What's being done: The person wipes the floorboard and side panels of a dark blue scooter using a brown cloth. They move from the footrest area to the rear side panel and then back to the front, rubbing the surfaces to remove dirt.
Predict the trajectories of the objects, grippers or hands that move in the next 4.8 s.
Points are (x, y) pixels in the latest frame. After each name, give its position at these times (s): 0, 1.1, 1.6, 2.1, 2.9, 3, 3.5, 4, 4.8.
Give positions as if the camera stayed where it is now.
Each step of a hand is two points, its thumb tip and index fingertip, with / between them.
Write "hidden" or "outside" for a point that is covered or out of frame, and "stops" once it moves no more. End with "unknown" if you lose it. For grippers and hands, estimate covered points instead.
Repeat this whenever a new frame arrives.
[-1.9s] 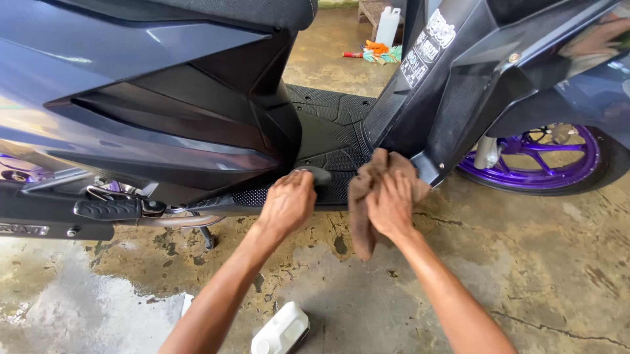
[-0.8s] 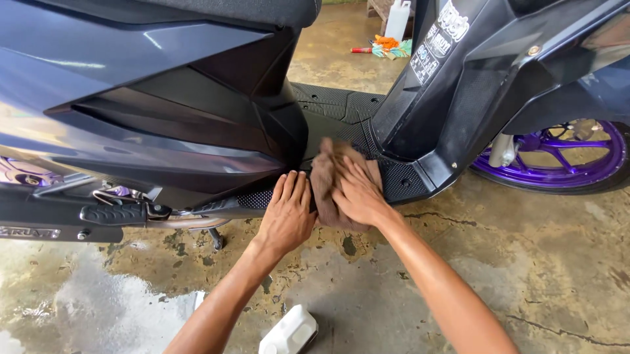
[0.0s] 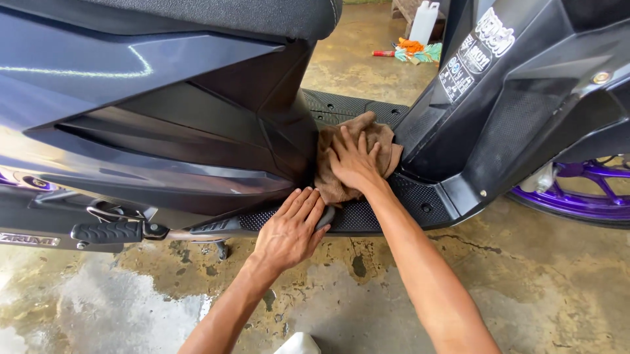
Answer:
brown cloth: (356, 157) (367, 193) (347, 118) (376, 189) (296, 214) (317, 205) (421, 204) (451, 198) (462, 202)
round gray sponge pad: (323, 214) (320, 215) (323, 205) (323, 212) (292, 189) (304, 191) (341, 204) (405, 151) (460, 141)
left hand: (330, 228)/(324, 199) (326, 227)/(322, 197) (331, 217)/(322, 189) (329, 222)/(322, 199) (293, 201)/(289, 176) (303, 204)/(300, 178) (342, 225)/(341, 200) (411, 153)/(398, 139) (458, 146)/(454, 141)
right hand: (327, 151)/(333, 137) (360, 220)/(353, 196) (335, 125)/(339, 111) (363, 218)/(359, 192) (261, 269)/(254, 256) (281, 263)/(284, 248) (402, 244)/(404, 203) (423, 233)/(421, 203) (425, 227)/(421, 207)

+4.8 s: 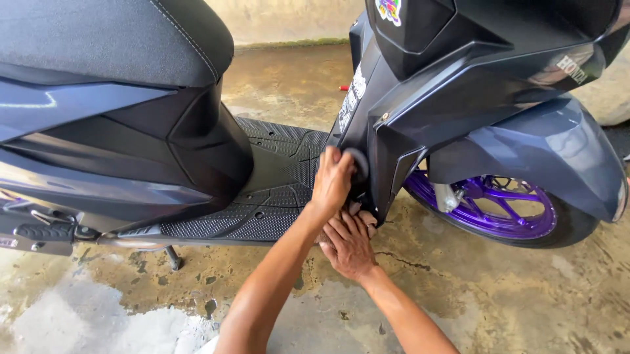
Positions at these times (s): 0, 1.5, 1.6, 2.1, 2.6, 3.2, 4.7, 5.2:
brown cloth: (356, 218) (336, 218) (337, 218) (330, 221) (333, 217) (334, 215) (331, 145) (333, 158)
round gray sponge pad: (355, 164) (343, 182) (344, 153) (315, 170) (312, 155) (316, 166) (271, 196) (271, 196)
left hand: (354, 169)/(349, 164) (338, 180)/(341, 181) (336, 154)/(339, 154) (323, 180)/(314, 174) (321, 165)/(313, 149) (324, 184)/(316, 162) (320, 148)/(302, 121) (350, 153)/(329, 127)
right hand: (322, 241)/(321, 222) (314, 242)/(314, 221) (314, 243)/(311, 220) (316, 248)/(313, 224) (316, 249)/(314, 224) (318, 247)/(316, 222) (332, 186)/(324, 163) (382, 333)/(384, 304)

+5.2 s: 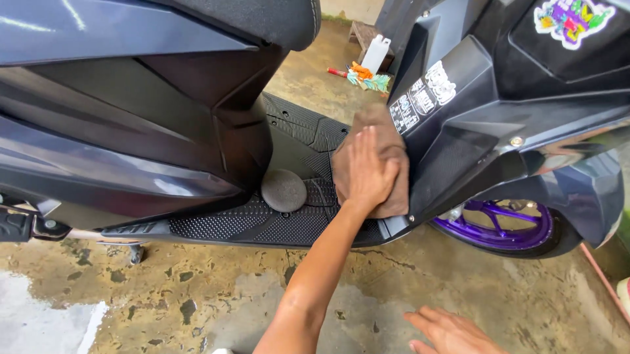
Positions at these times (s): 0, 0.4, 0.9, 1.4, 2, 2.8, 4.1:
brown cloth: (372, 162) (405, 149) (373, 169) (401, 150) (448, 86) (398, 134) (386, 142)
left hand: (393, 160)/(372, 128) (436, 156)/(417, 115) (399, 171)/(375, 143) (421, 138)/(402, 109) (481, 76)/(457, 50) (398, 174)/(420, 136) (410, 132)/(398, 101)
right hand: (409, 344)/(404, 313) (357, 257)/(359, 221) (353, 247)/(357, 209) (355, 245)/(362, 209) (346, 246)/(354, 216) (343, 242)/(351, 208) (342, 243)/(351, 211)

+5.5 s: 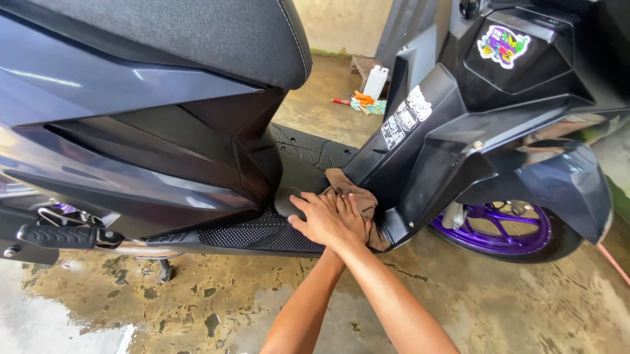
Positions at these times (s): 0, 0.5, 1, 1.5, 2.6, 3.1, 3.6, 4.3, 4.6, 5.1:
brown cloth: (354, 205) (392, 227) (341, 214) (345, 214) (345, 211) (345, 210) (361, 201) (413, 190) (407, 216) (414, 174)
round gray sponge pad: (288, 202) (443, 158) (429, 197) (419, 224) (411, 214) (451, 156) (385, 230) (306, 216) stops
left hand: (373, 215)/(369, 194) (406, 245)/(401, 229) (356, 221)/(343, 202) (357, 222)/(347, 201) (358, 221)/(349, 201) (359, 222)/(350, 200) (360, 173)/(358, 178) (437, 196)/(434, 195) (425, 205)/(422, 200) (427, 185)/(428, 170)
right hand: (293, 217)/(292, 198) (431, 179)/(431, 170) (426, 218)/(427, 206) (419, 244)/(411, 227) (416, 229)/(414, 210) (450, 181)/(454, 157) (379, 238)/(383, 229) (341, 245)/(351, 212) (368, 280)/(368, 249) (363, 260)/(364, 231)

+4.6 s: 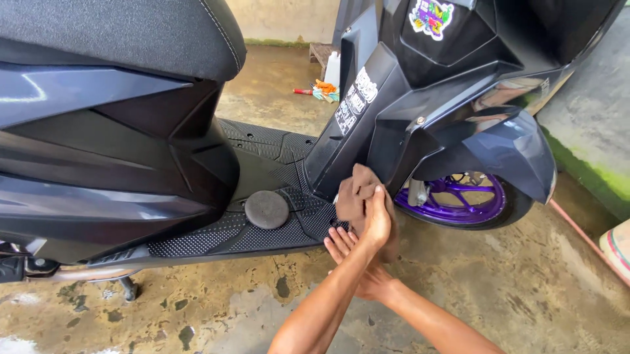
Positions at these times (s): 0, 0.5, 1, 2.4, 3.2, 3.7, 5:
brown cloth: (362, 200) (363, 156) (362, 208) (357, 223) (338, 239) (305, 250) (303, 254)
round gray sponge pad: (266, 209) (266, 209) (266, 209) (266, 209) (266, 209) (266, 209) (243, 257)
left hand: (377, 186)/(377, 182) (376, 166)/(377, 151) (374, 197)/(372, 199) (374, 210)/(375, 212) (319, 195)/(328, 187) (309, 230)/(308, 224) (222, 285)/(240, 244)
right hand: (330, 271)/(326, 240) (323, 251)/(322, 221) (338, 293)/(329, 269) (384, 228)/(378, 203) (341, 231)/(339, 204) (315, 244)/(314, 218) (296, 263)/(297, 241)

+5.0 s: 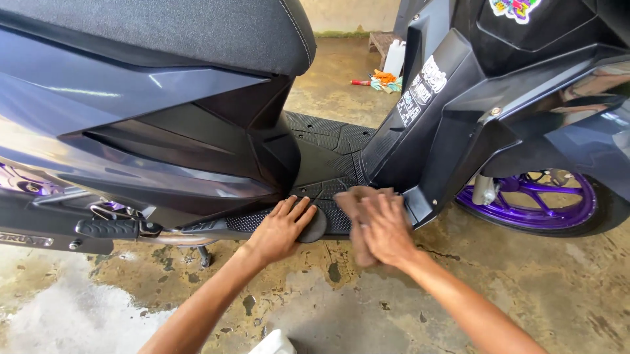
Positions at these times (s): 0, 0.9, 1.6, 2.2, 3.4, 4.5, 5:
brown cloth: (366, 218) (319, 214) (384, 215) (343, 191) (363, 198) (379, 139) (420, 83)
round gray sponge pad: (310, 223) (291, 197) (288, 197) (309, 198) (306, 204) stops
left hand: (299, 239)/(314, 206) (286, 205)/(292, 179) (303, 213)/(319, 196) (310, 221)/(320, 196) (305, 221)/(314, 194) (304, 217)/(310, 192) (304, 216)/(308, 191)
right hand: (360, 226)/(360, 208) (311, 233)/(312, 208) (378, 228)/(377, 203) (327, 179)/(329, 158) (360, 212)/(350, 192) (356, 144)/(363, 122) (390, 94)/(404, 62)

